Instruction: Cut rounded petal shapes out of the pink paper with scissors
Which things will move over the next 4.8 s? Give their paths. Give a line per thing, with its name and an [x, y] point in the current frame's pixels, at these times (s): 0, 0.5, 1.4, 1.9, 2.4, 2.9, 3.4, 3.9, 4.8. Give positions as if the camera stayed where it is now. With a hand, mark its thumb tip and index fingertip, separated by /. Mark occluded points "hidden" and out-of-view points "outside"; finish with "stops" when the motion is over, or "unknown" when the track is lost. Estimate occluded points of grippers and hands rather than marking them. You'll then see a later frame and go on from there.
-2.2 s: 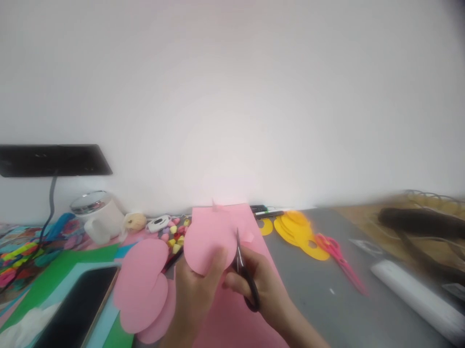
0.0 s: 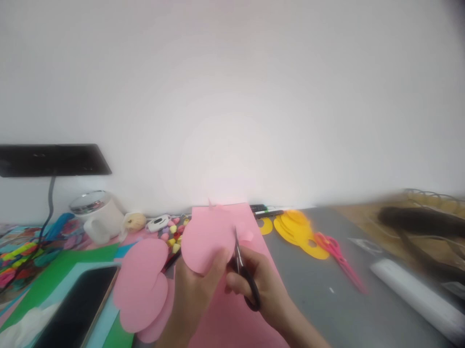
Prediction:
black-handled scissors: [242, 268] [242, 267] [237, 271] [241, 271] [240, 270] [239, 270] [239, 270] [239, 270] [235, 274]
left hand: [227, 248]/[227, 263] [229, 248]/[229, 272] [225, 246]/[223, 259] [227, 248]/[220, 247] [225, 247]/[220, 246] [224, 247]/[222, 255] [225, 246]/[226, 258] [226, 246]/[226, 266] [223, 242]/[222, 270]
right hand: [224, 278]/[231, 275] [224, 277]/[230, 276] [213, 288]/[228, 278] [218, 287]/[236, 276] [217, 286]/[231, 278] [225, 283]/[229, 277] [226, 282]/[229, 278] [223, 282]/[229, 278] [214, 289]/[222, 280]

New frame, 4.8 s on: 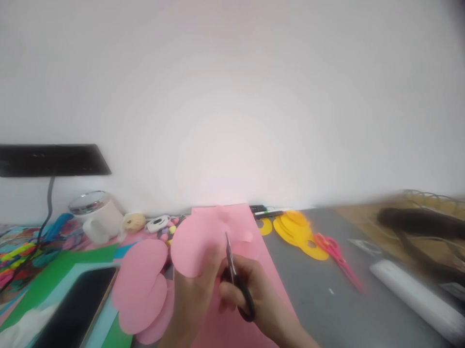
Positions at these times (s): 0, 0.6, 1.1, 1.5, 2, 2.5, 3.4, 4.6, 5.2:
black-handled scissors: [233, 276] [238, 273] [239, 272] stops
pink paper sheet with cut edges: [228, 225] [232, 226] [232, 226] [233, 226] [234, 227] [235, 228] [236, 229] [237, 231] [237, 233]
left hand: [222, 244]/[220, 272] [224, 248]/[218, 248] [224, 248]/[221, 248] [223, 249]/[223, 257] [223, 248]/[226, 269] [224, 248]/[225, 272] [222, 249]/[219, 247] [221, 250]/[221, 267] [219, 249]/[216, 263]
right hand: [213, 292]/[220, 281] [218, 290]/[233, 277] [217, 286]/[231, 277] [219, 282]/[227, 278] [220, 283]/[227, 277] [217, 288]/[226, 278] [220, 285]/[229, 274] [219, 283]/[228, 275] [219, 281]/[226, 277]

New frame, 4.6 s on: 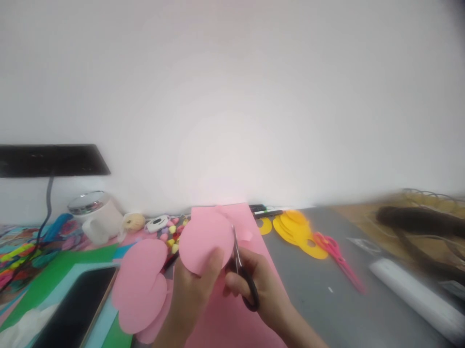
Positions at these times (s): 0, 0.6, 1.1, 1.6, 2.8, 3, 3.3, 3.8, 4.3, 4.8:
black-handled scissors: [240, 267] [240, 268] [240, 267] [247, 259] [264, 240] [264, 241] [257, 249] [228, 280] [229, 279] [241, 263]
round pink paper petal: [206, 244] [206, 243] [205, 241] [180, 232] [135, 292] stops
pink paper sheet with cut edges: [237, 230] [237, 232] [235, 236] [216, 255] [218, 251] [211, 249] [201, 235] [177, 234] [175, 235] [200, 234]
left hand: [221, 249]/[221, 266] [219, 248]/[216, 262] [217, 247]/[210, 271] [195, 235]/[198, 252] [208, 265]/[186, 286] unknown
right hand: [219, 281]/[228, 274] [218, 280]/[226, 276] [220, 277]/[225, 273] [230, 262]/[232, 260] [247, 237]/[249, 241] [248, 238]/[249, 242] [239, 250]/[241, 251] [215, 306]/[213, 280] [217, 309]/[216, 283] [221, 267]/[227, 263]

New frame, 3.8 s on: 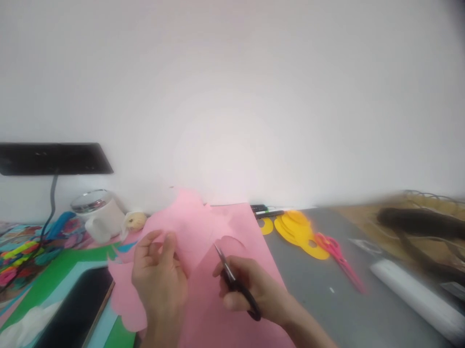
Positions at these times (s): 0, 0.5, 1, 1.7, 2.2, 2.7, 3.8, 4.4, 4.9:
black-handled scissors: [232, 278] [233, 278] [245, 262] [248, 261] [243, 267] [244, 263] stops
pink paper sheet with cut edges: [182, 233] [179, 234] [205, 232] [217, 231] [205, 233] [205, 232] [213, 234] stops
left hand: [173, 233]/[162, 234] [176, 234]/[157, 234] [188, 232]/[182, 254] [230, 249]/[225, 247] [217, 244]/[208, 243] [218, 241]/[210, 253] [226, 250]/[216, 277] [224, 251]/[215, 278] [225, 247]/[214, 279]
right hand: [221, 304]/[217, 279] [223, 307]/[220, 282] [226, 266]/[231, 262] [225, 266]/[240, 267] [222, 288]/[236, 275] [229, 279]/[237, 268] [231, 276]/[247, 270] [232, 274]/[246, 270] [234, 274]/[243, 271]

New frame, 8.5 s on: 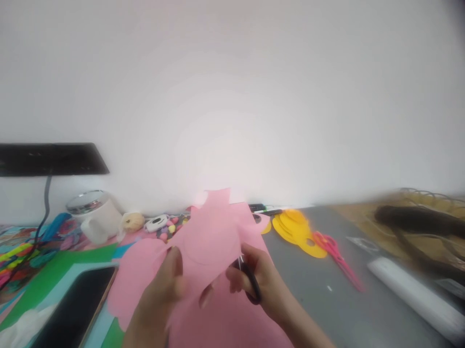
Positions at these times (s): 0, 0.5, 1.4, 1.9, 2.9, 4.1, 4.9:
black-handled scissors: [243, 265] [241, 260] [275, 242] [243, 261] stops
pink paper sheet with cut edges: [212, 236] [212, 229] [215, 230] [190, 224] [214, 233] stops
left hand: [202, 261]/[204, 275] [213, 251]/[206, 280] [224, 253]/[237, 238] [186, 226]/[189, 215] [218, 245]/[208, 236] [208, 236]/[214, 249] [204, 234]/[214, 244]
right hand: [228, 272]/[231, 270] [224, 268]/[227, 259] [253, 239]/[266, 241] [222, 267]/[227, 260] [232, 273]/[234, 267] [232, 271]/[235, 272] [229, 274]/[236, 276]

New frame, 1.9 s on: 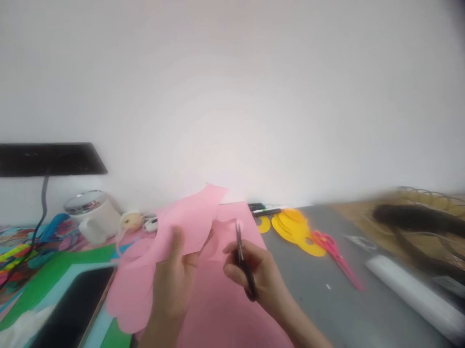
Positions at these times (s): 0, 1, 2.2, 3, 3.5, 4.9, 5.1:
pink paper sheet with cut edges: [188, 224] [213, 233] stops
left hand: [185, 227]/[188, 215] [216, 245]/[207, 236] [206, 236]/[213, 249] [202, 234]/[212, 244] [217, 242]/[212, 253] [224, 243]/[221, 260] [214, 242]/[211, 245]
right hand: [221, 267]/[225, 260] [230, 273]/[233, 267] [230, 271]/[234, 272] [228, 274]/[235, 275] [224, 270]/[231, 270] [227, 270]/[229, 267] [226, 270]/[235, 267]

